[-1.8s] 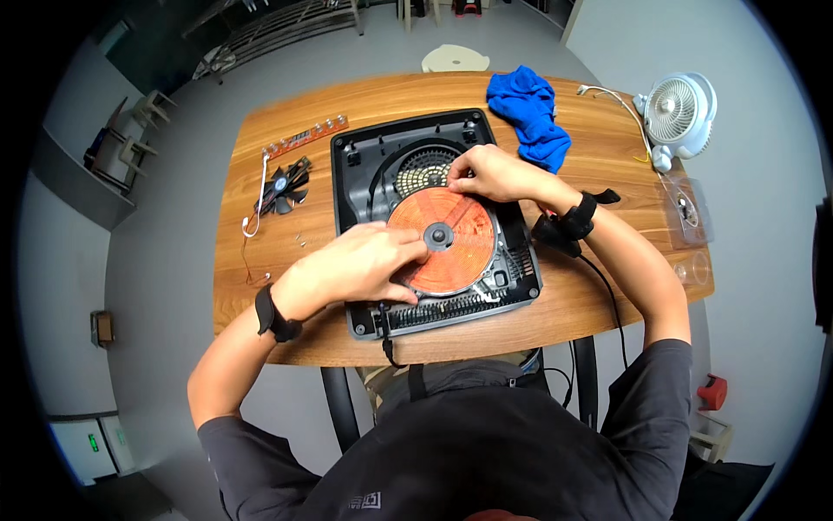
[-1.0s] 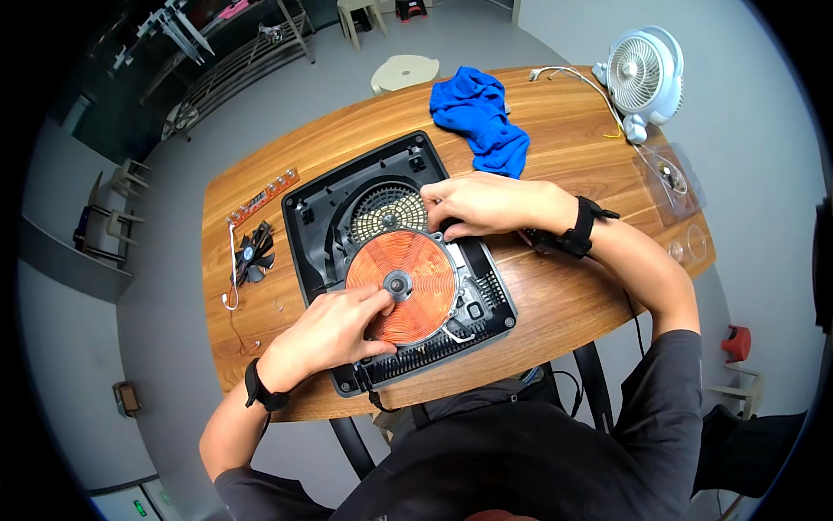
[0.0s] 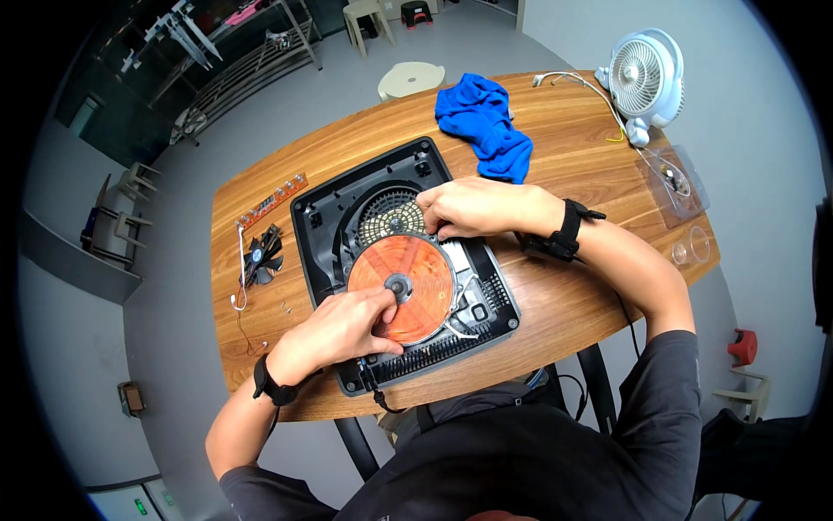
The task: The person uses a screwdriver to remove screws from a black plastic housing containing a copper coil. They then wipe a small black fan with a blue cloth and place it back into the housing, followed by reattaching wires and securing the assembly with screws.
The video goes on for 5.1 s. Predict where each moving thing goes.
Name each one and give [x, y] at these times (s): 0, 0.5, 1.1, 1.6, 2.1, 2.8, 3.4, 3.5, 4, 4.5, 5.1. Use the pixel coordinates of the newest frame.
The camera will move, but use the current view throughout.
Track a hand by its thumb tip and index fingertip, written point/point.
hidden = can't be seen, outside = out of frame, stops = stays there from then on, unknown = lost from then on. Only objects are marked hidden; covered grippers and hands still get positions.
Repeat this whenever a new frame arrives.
red, white and black screwdriver: [526, 234] [526, 234] [513, 214] [512, 212] [510, 211] [502, 200] [422, 319] [423, 318] [424, 323] [424, 322] [406, 356]
small silver screw: hidden hidden hidden hidden hidden [317, 294] [353, 299] [354, 299] [358, 305] [358, 311] [368, 350]
left hand: [398, 353]/[380, 320] [402, 351]/[382, 317] [290, 296]/[286, 291] [286, 303]/[283, 293] [295, 300]/[292, 294] [308, 294]/[309, 286] [356, 314]/[348, 304] [355, 312]/[348, 302] [358, 311]/[354, 299] [357, 315]/[354, 304] [375, 338]/[369, 292]
right hand: [444, 238]/[435, 229] [472, 214]/[459, 193] [524, 225]/[534, 209] [519, 221]/[530, 205] [514, 220]/[524, 197] [523, 204]/[528, 183] [462, 297]/[457, 274] [463, 298]/[458, 275] [468, 300]/[458, 277] [464, 301]/[454, 276] [444, 304]/[437, 264]

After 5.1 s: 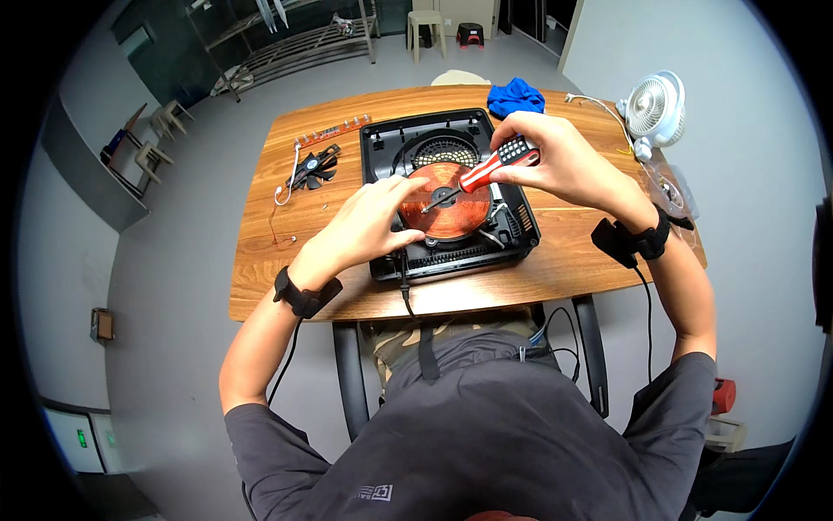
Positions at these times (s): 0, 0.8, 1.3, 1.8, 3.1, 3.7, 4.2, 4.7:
red, white and black screwdriver: [482, 172] [482, 190] [470, 199] [458, 202] [434, 220] [429, 224] hidden hidden
small silver screw: [424, 211] [438, 224] [432, 236] [430, 238] hidden hidden hidden hidden
left hand: [416, 231]/[426, 185] [426, 254]/[439, 205] [429, 254]/[443, 205] [430, 254]/[442, 208] [430, 249]/[429, 217] [421, 250]/[430, 204] stops
right hand: [498, 177]/[499, 147] [493, 199]/[499, 163] [482, 204]/[482, 171] [468, 207]/[468, 177] [427, 187]/[418, 163] [430, 198]/[410, 172] [432, 199]/[437, 187] [424, 200]/[426, 183]

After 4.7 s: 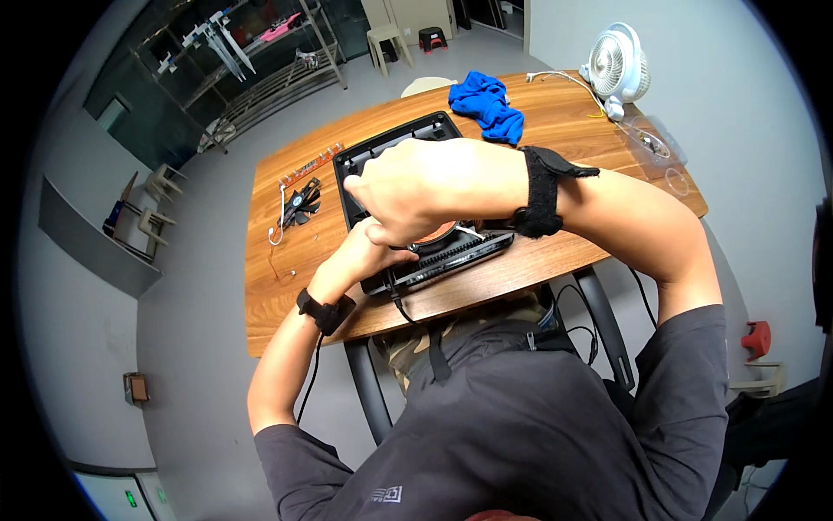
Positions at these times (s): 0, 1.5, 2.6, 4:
red, white and black screwdriver: hidden [400, 227] hidden [402, 176]
left hand: [412, 260]/[409, 221] [415, 260]/[403, 236] [416, 261]/[405, 231] [313, 234]/[311, 237]
right hand: [387, 213]/[389, 197] [417, 223]/[420, 205] [410, 228]/[418, 210] [404, 177]/[411, 151]

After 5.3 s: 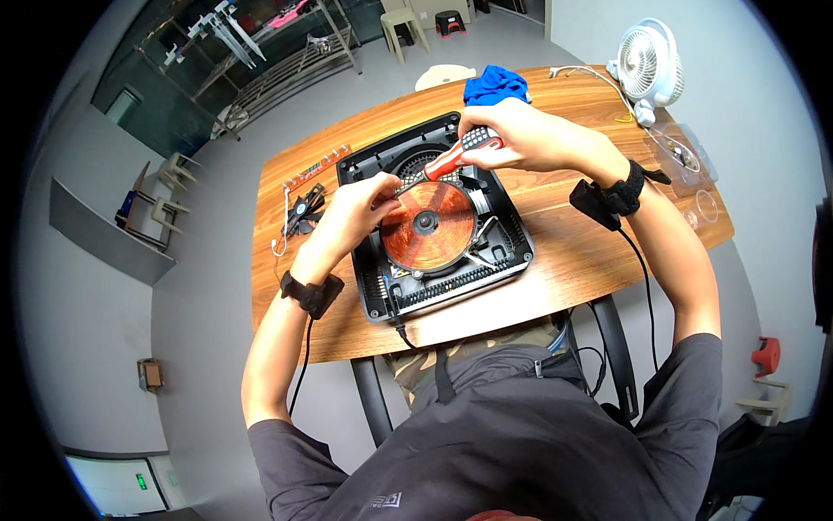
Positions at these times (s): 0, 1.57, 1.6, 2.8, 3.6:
red, white and black screwdriver: [445, 162] [462, 167] [462, 167] [495, 129] [474, 141]
small silver screw: [397, 193] [400, 202] [400, 202] [455, 162] [451, 174]
left hand: [398, 205]/[397, 185] [399, 210]/[393, 200] [398, 210]/[392, 202] [447, 247]/[449, 190] [449, 247]/[452, 191]
right hand: [464, 162]/[472, 143] [479, 168]/[485, 148] [479, 168]/[486, 148] [510, 128]/[517, 111] [482, 137]/[482, 113]

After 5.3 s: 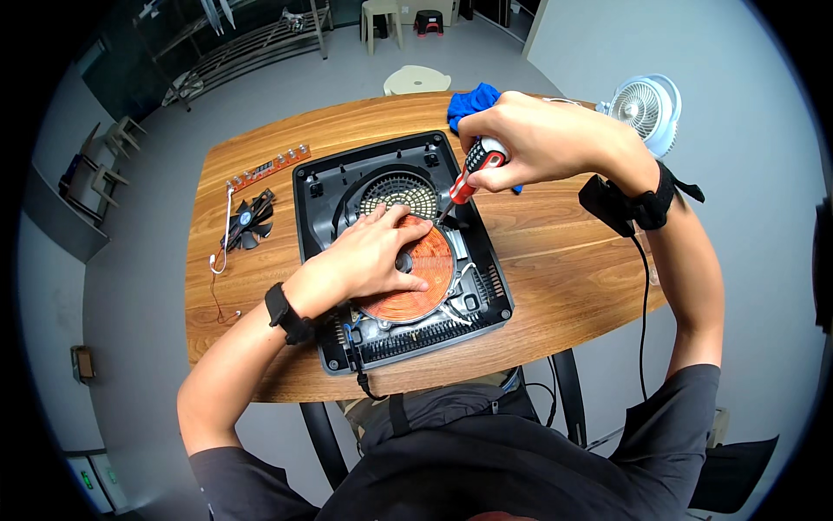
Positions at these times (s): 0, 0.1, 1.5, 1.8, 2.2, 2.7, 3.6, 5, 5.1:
red, white and black screwdriver: [466, 182] [466, 182] [448, 181] [447, 191] [447, 192] [443, 186] [447, 195] stops
right hand: [475, 186]/[481, 148] [475, 185]/[479, 147] [414, 161]/[416, 126] [422, 153]/[437, 130] [420, 157]/[442, 145] [423, 150]/[440, 135] [447, 170]/[428, 127] [423, 180]/[442, 154] [418, 167]/[445, 149]

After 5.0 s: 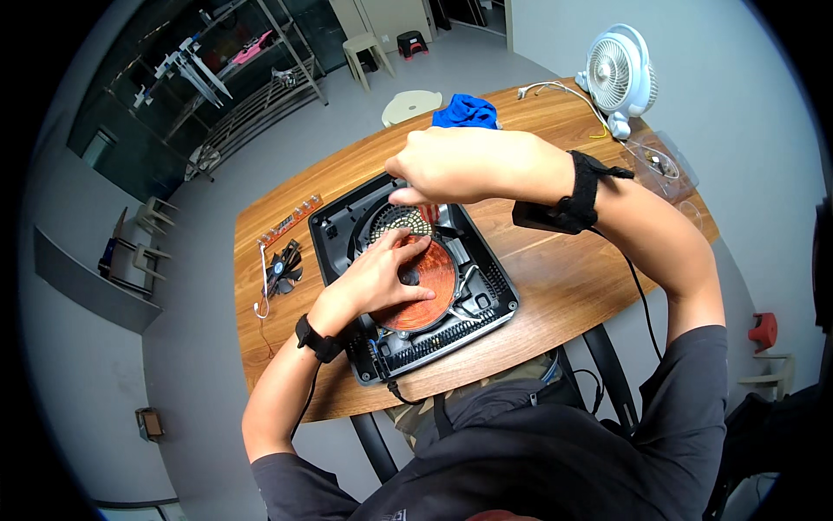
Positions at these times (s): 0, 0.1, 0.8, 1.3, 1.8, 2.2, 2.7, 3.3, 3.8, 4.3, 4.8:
red, white and black screwdriver: [428, 210] [429, 207] [427, 208] [423, 202] [424, 205] [433, 199] [432, 211] [420, 205] [423, 208] [422, 203] [417, 186]
right hand: [402, 205]/[416, 177] [393, 195]/[417, 171] [403, 196]/[408, 167] [404, 194]/[411, 166] [410, 197]/[418, 175] [412, 190]/[437, 163] [422, 196]/[419, 171] [417, 201]/[415, 173] [409, 204]/[417, 172] [427, 204]/[421, 178] [416, 180]/[414, 148]

